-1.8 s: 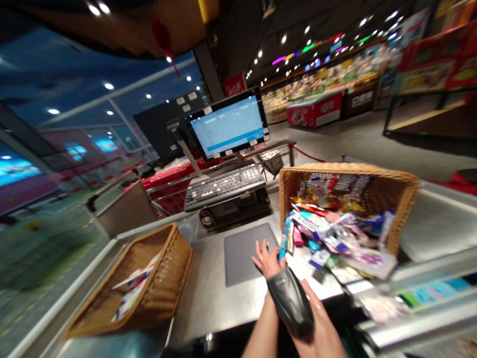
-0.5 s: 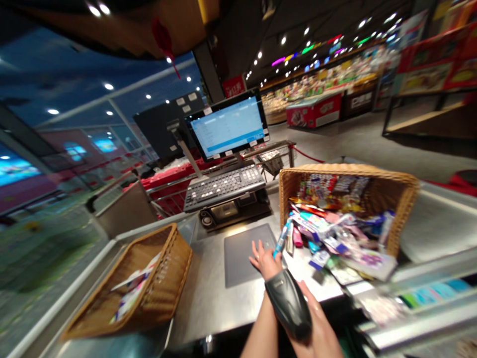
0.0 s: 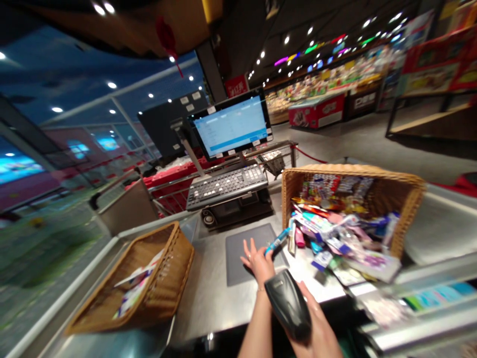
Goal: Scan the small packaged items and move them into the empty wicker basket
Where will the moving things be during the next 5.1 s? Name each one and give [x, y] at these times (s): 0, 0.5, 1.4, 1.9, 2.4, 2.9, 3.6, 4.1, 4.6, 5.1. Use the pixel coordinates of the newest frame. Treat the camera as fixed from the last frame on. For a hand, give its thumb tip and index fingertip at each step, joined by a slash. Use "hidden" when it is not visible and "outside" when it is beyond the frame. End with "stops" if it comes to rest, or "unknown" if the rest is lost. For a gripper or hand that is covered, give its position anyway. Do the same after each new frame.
black handheld barcode scanner: [288, 303] [287, 304] [280, 305] [275, 304] [269, 307] [264, 310] [257, 315] [253, 320] [252, 324] [246, 323]
slim blue candy stick pack: [277, 242] [272, 242] [261, 243] [255, 245] [248, 249] [243, 249] [236, 253] [231, 255] [228, 257] [226, 257]
left hand: [267, 253]/[269, 251] [262, 254]/[264, 252] [248, 256]/[252, 254] [241, 260]/[246, 257] [233, 264]/[237, 261] [228, 266]/[233, 262] unknown
right hand: [286, 314]/[286, 289] [288, 313]/[284, 293] [284, 316]/[283, 291] [279, 317]/[275, 291] [272, 320]/[269, 292] [265, 323]/[265, 296] [260, 327]/[257, 301] [258, 331]/[254, 304] [257, 338]/[252, 307] [252, 338]/[247, 309]

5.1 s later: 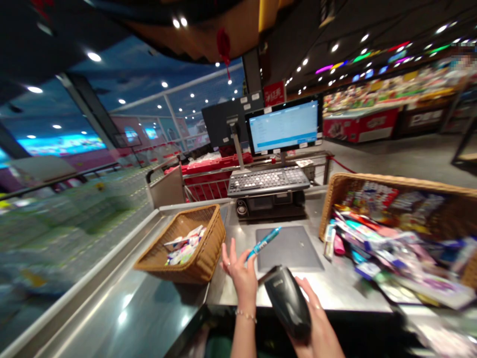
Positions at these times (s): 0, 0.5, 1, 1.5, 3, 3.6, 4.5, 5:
black handheld barcode scanner: [287, 300] [278, 302] [268, 303] [259, 303] [235, 305] [225, 311] stops
slim blue candy stick pack: [265, 242] [256, 243] [246, 245] [236, 246] [218, 248] [210, 251] [197, 247] [192, 248]
left hand: [249, 253]/[253, 252] [242, 255]/[245, 253] [233, 257]/[237, 255] [224, 258]/[228, 256] [205, 265]/[209, 261] [199, 266]/[202, 263] [190, 261]/[192, 259] [187, 259]/[187, 255]
right hand: [293, 314]/[288, 289] [283, 314]/[277, 289] [272, 315]/[267, 289] [264, 317]/[258, 289] [242, 320]/[234, 291] [231, 322]/[224, 296] stops

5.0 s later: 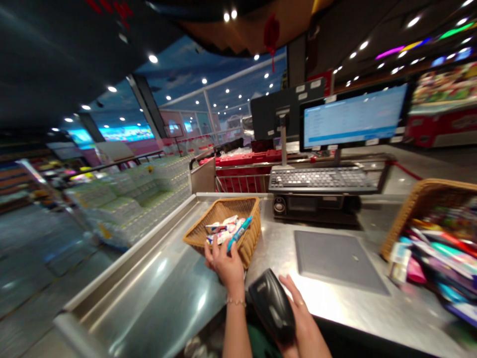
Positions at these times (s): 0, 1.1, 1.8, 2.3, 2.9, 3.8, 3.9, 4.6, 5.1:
black handheld barcode scanner: [271, 303] [276, 304] [283, 303] [287, 301] [294, 299] [308, 299] [309, 300] [325, 303] [336, 304]
slim blue candy stick pack: [239, 234] [226, 240] stops
left hand: [231, 242]/[231, 239] [242, 242]/[242, 236] [249, 241]/[248, 236] [254, 240]/[253, 235] [261, 238]/[260, 234] [274, 240]/[273, 236] [276, 240]/[274, 236] [290, 242]/[289, 237] [302, 242]/[301, 237]
right hand: [280, 318]/[275, 287] [284, 317]/[277, 289] [289, 317]/[281, 290] [293, 315]/[288, 286] [300, 314]/[294, 285] [315, 315]/[309, 283] [316, 316]/[310, 284] [330, 317]/[323, 284] [343, 320]/[335, 287]

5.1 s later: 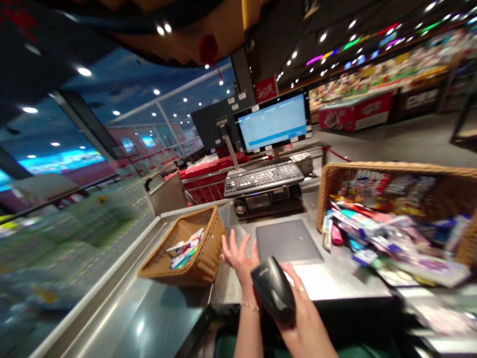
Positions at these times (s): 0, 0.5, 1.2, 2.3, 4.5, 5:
black handheld barcode scanner: [274, 289] [282, 288] [293, 286] [315, 281] [334, 278] [334, 279]
left hand: [250, 241]/[250, 237] [260, 239]/[259, 234] [274, 238]/[274, 233] [299, 235]/[300, 230] unknown
right hand: [279, 301]/[272, 274] [287, 299]/[282, 271] [299, 299]/[293, 270] [319, 291]/[318, 264] [336, 287]/[335, 266] [334, 288]/[333, 266]

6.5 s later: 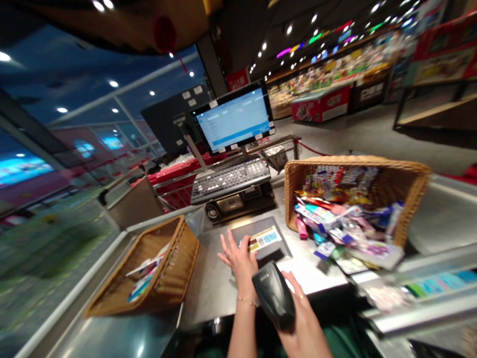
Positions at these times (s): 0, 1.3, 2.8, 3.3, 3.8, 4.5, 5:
black handheld barcode scanner: [274, 293] [264, 299] [246, 254] [235, 239] [229, 234] [242, 292] [237, 276]
flat white, blue and yellow packet: [263, 239] [249, 244] [237, 225] [224, 223] [216, 225] [221, 223] [224, 222]
left hand: [252, 253]/[250, 239] [237, 257]/[235, 243] [225, 236]/[226, 225] [213, 234]/[213, 223] [204, 236]/[203, 224] [210, 235]/[209, 223] [212, 233]/[210, 222]
right hand: [279, 306]/[275, 280] [277, 317]/[264, 288] [255, 269]/[246, 250] [233, 245]/[236, 235] [227, 240]/[231, 230] [247, 307]/[244, 282] [242, 294]/[240, 267]

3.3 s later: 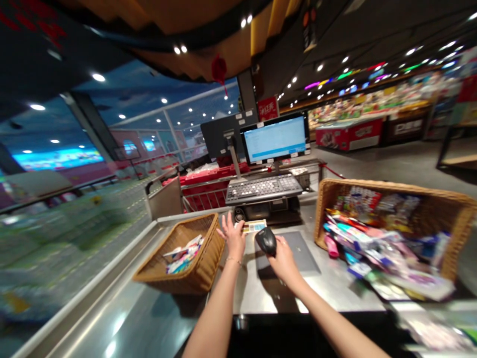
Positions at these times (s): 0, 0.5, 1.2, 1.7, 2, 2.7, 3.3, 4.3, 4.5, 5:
black handheld barcode scanner: [266, 242] [261, 236] [272, 290] [266, 276] [265, 278] [259, 282] [253, 284] [250, 285] stops
flat white, blue and yellow packet: [255, 226] [247, 226] [252, 225] [255, 225] [253, 224] [245, 222] [239, 222] [230, 221] [228, 221] [224, 221]
left hand: [243, 234]/[245, 224] [235, 234]/[236, 223] [240, 234]/[241, 223] [243, 233]/[242, 222] [241, 233]/[241, 222] [233, 231]/[233, 221] [227, 232]/[226, 222] [218, 231]/[218, 221] [216, 230]/[216, 220] [212, 231]/[212, 221]
right hand: [264, 246]/[267, 238] [258, 240]/[262, 233] [277, 306]/[275, 281] [270, 294]/[269, 269] [270, 296]/[267, 270] [265, 299]/[263, 273] [259, 299]/[256, 275] [255, 302]/[251, 276] stops

